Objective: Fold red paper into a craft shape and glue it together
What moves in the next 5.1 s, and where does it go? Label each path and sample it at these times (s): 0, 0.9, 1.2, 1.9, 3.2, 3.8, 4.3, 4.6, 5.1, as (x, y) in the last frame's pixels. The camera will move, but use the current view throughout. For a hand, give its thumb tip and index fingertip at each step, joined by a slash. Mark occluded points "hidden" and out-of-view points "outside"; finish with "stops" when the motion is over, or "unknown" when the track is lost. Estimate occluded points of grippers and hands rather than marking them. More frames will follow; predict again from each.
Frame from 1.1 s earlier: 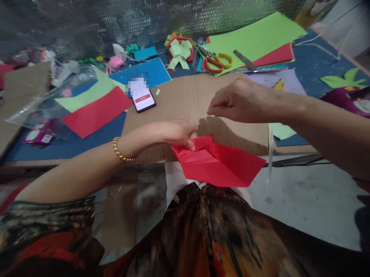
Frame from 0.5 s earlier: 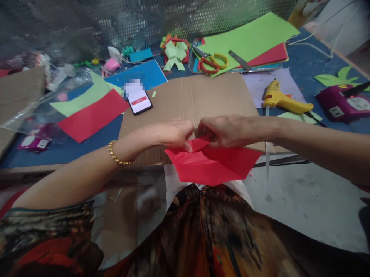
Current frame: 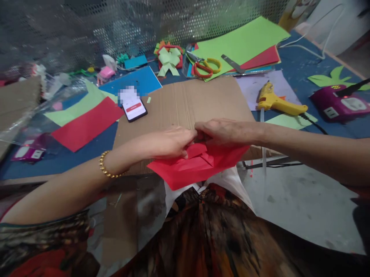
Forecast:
folded red paper craft: (198, 163) (201, 164) (202, 165) (201, 168) (199, 168) (192, 159) (187, 160) (187, 159) (192, 168)
left hand: (185, 153)/(183, 151) (184, 152)/(194, 152) (185, 152)/(190, 152) (183, 155)/(178, 150) (188, 152)/(177, 153) (182, 145)/(184, 148) (181, 148)/(180, 152) (180, 147)/(177, 150) (184, 129)/(181, 138)
right hand: (205, 142)/(202, 141) (206, 142)/(208, 143) (202, 135)/(201, 143) (200, 146)/(197, 147) (191, 145)/(197, 149) (203, 145)/(209, 145) (200, 146)/(202, 144) (198, 143)/(193, 137) (191, 138)/(191, 140)

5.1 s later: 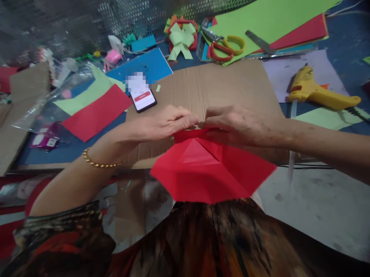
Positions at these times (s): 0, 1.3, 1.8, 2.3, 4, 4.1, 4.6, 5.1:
folded red paper craft: (205, 166) (211, 168) (208, 160) (216, 167) stops
left hand: (198, 122)/(194, 132) (146, 136)/(162, 131) (176, 172)/(176, 151) unknown
right hand: (205, 133)/(205, 135) (212, 129)/(210, 133) (211, 123)/(210, 119) (180, 144)/(179, 150) (198, 154)/(209, 159) (198, 154)/(208, 159) (199, 155)/(212, 159) (204, 149)/(198, 150)

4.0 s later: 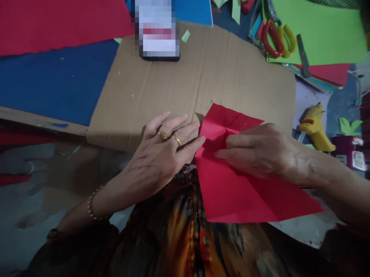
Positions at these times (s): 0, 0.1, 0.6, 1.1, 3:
left hand: (188, 151)/(202, 141) (187, 153)/(200, 144) (185, 157)/(202, 149) (184, 155)/(200, 151) unknown
right hand: (225, 158)/(226, 163) (226, 158)/(226, 163) (228, 160)/(235, 165) (235, 154)/(221, 151) (212, 134)/(209, 138)

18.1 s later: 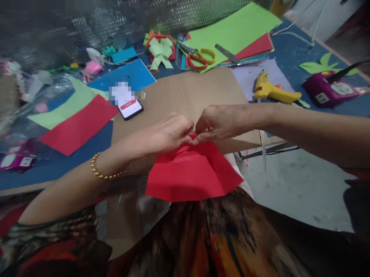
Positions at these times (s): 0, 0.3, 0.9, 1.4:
folded red paper craft: (191, 168) (197, 163) (219, 173) (228, 180)
left hand: (191, 139)/(182, 144) (193, 142)/(187, 144) (198, 150)/(187, 153) (198, 154)/(186, 161)

